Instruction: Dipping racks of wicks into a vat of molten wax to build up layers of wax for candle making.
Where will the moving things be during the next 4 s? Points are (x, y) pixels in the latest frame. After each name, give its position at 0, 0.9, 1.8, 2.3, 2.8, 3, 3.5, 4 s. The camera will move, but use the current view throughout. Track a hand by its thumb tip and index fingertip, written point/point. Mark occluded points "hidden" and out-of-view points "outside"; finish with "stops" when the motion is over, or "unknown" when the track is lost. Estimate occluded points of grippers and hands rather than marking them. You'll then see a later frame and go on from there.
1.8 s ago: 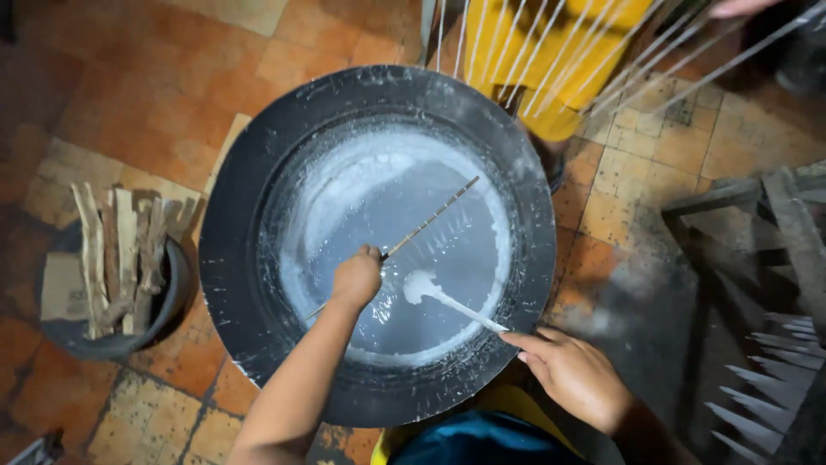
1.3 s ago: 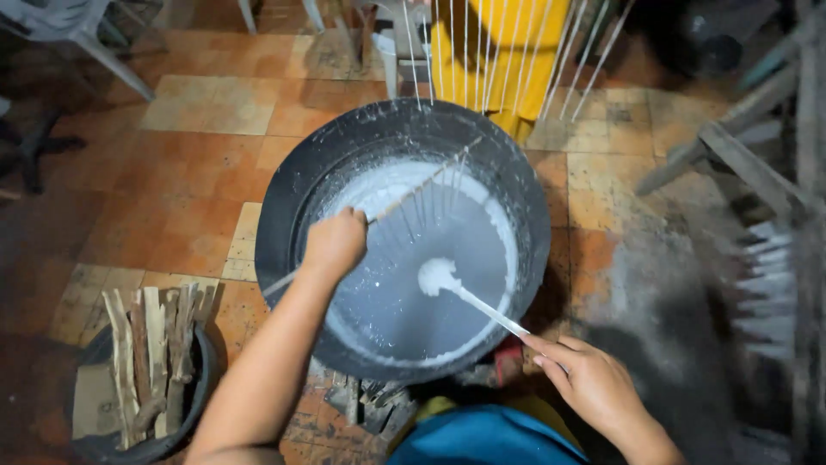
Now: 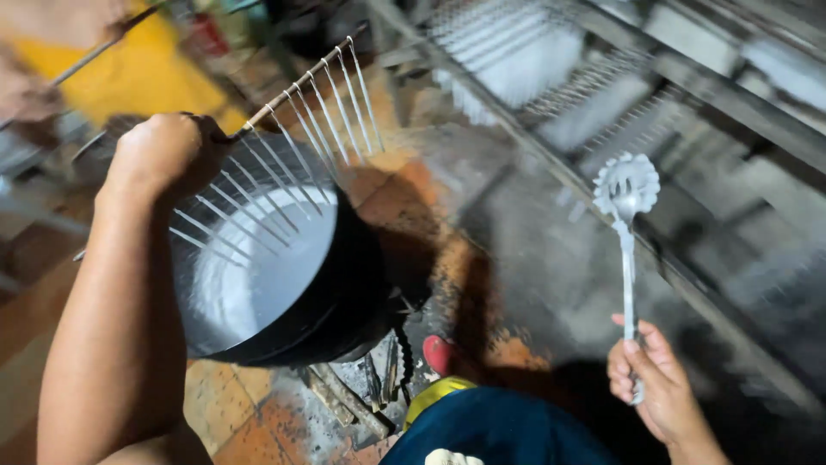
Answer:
wax-coated metal pasta spoon: (627, 265) outside outside outside outside outside outside outside
thin wooden rod of wax-coated wicks: (232, 137) (762, 155) outside outside outside outside (749, 129) (678, 148)
left hand: (225, 143)/(208, 152) (710, 154)/(702, 149) outside outside outside outside/(825, 98) (739, 138)/(726, 144) (664, 158)/(651, 159)
right hand: (627, 345)/(617, 320) outside outside outside outside outside outside outside

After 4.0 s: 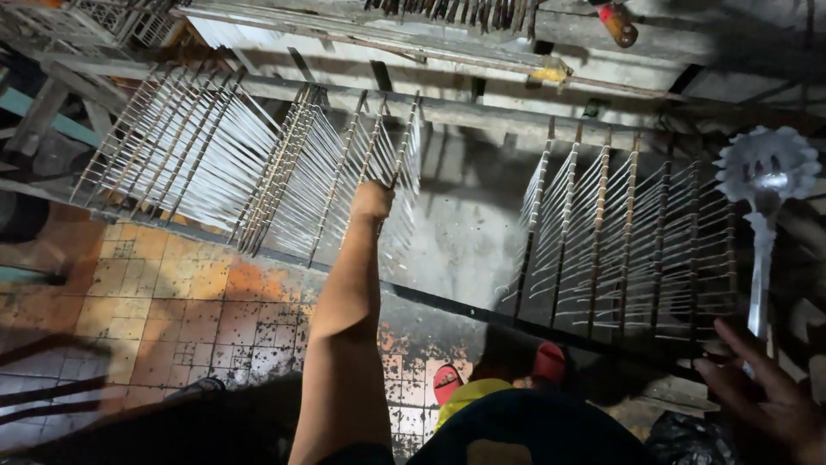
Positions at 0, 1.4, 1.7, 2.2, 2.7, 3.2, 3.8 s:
wax-coated metal pasta spoon: (763, 245) (765, 264) (795, 239) (786, 211) (763, 184) (494, 174) (23, 329)
wooden rod of thin hanging wicks: (533, 222) (533, 222) (533, 222) (511, 227) (428, 244) (212, 362) outside
left hand: (391, 194)/(385, 197) (379, 199)/(363, 198) (446, 282)/(452, 285) (519, 295)/(509, 289) (433, 304)/(438, 299) outside outside
right hand: (709, 373)/(721, 320) (710, 379)/(729, 335) (734, 351)/(753, 309) (756, 333)/(756, 288) (737, 305)/(743, 259) (516, 276)/(501, 239) (111, 334)/(115, 335)

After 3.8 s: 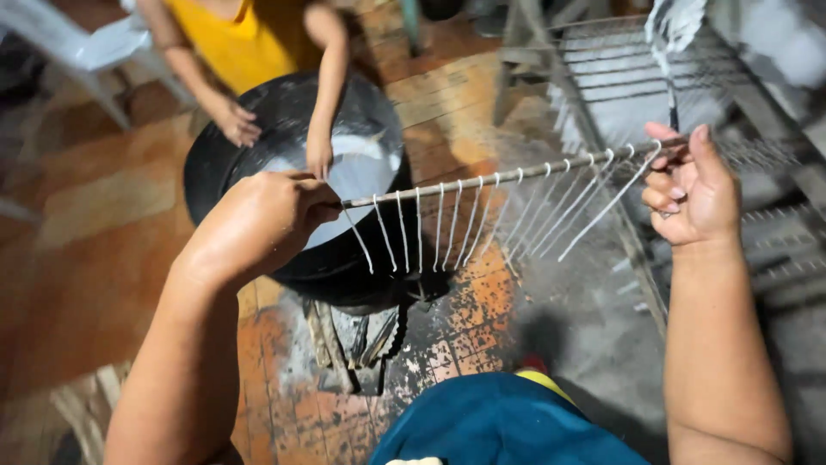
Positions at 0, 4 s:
wax-coated metal pasta spoon: (667, 71) (318, 188)
right hand: (703, 129)/(653, 129) (345, 167)/(338, 180)

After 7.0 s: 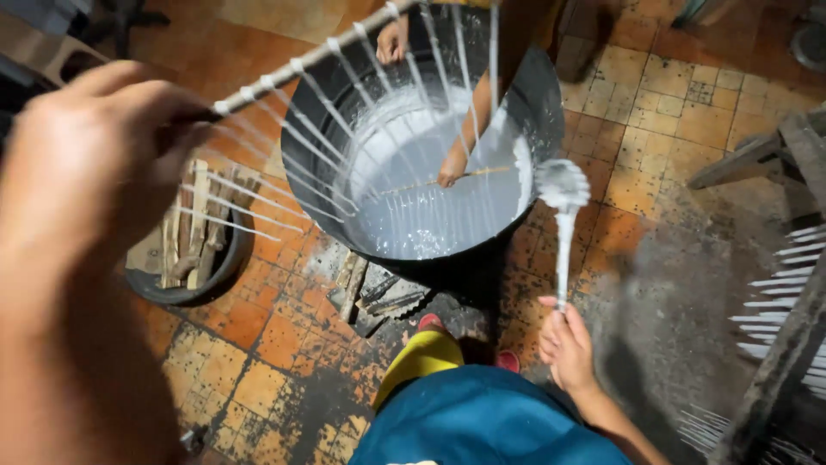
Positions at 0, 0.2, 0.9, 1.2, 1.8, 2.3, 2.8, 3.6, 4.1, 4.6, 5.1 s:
wax-coated metal pasta spoon: (565, 239) (609, 249) (694, 242) (698, 249) (679, 261) (664, 276) (621, 282) (609, 272) (641, 271) (675, 254) (634, 222)
wooden rod of thin hanging wicks: (239, 99) (312, 102) (417, 117) (422, 134) (430, 167) (425, 194) (432, 194) (431, 193) (428, 177) (411, 111) (316, 67)
left hand: (210, 131)/(200, 120) (279, 121)/(278, 112) (376, 128)/(376, 127) (388, 141)/(388, 141) (399, 178)/(396, 180) (407, 201)/(408, 201) (417, 199)/(417, 202) (417, 198)/(416, 202) (408, 183)/(410, 184) (372, 120)/(370, 123) (256, 90)/(267, 86)
right hand: (556, 314)/(541, 300) (584, 318)/(573, 314) (626, 297)/(621, 306) (626, 301)/(624, 311) (618, 313)/(619, 317) (603, 321)/(606, 328) (570, 317)/(570, 322) (557, 306)/(556, 311) (585, 305)/(586, 313) (616, 305)/(617, 313) (630, 294)/(614, 286)

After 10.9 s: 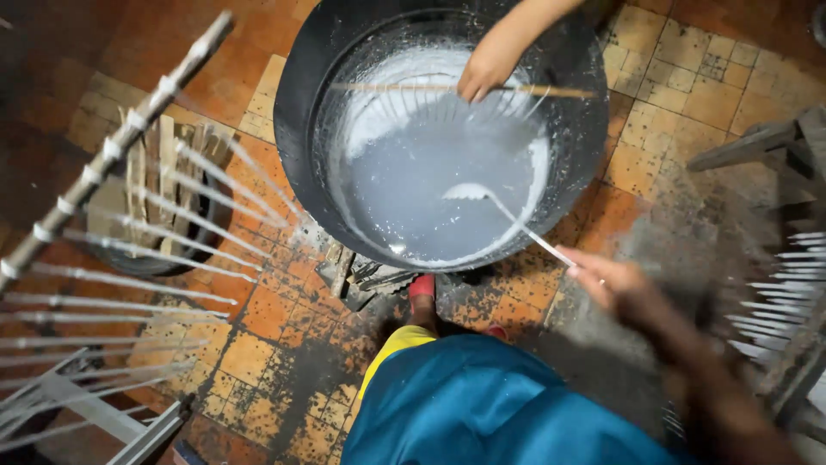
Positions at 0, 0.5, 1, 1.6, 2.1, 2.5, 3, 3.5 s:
wax-coated metal pasta spoon: (511, 220) (521, 240) (606, 260) (680, 277) (687, 297) (664, 298) (622, 286) (599, 287)
wooden rod of thin hanging wicks: hidden (80, 130) (290, 38) (401, 79) (439, 142) (434, 182) (433, 161) (434, 159)
right hand: (576, 272)/(563, 247) (561, 318)/(557, 292) (598, 334)/(592, 307) (643, 339)/(637, 317) (643, 347)/(644, 330) (626, 345)/(627, 331) (587, 331)/(588, 324) (564, 329)/(566, 323)

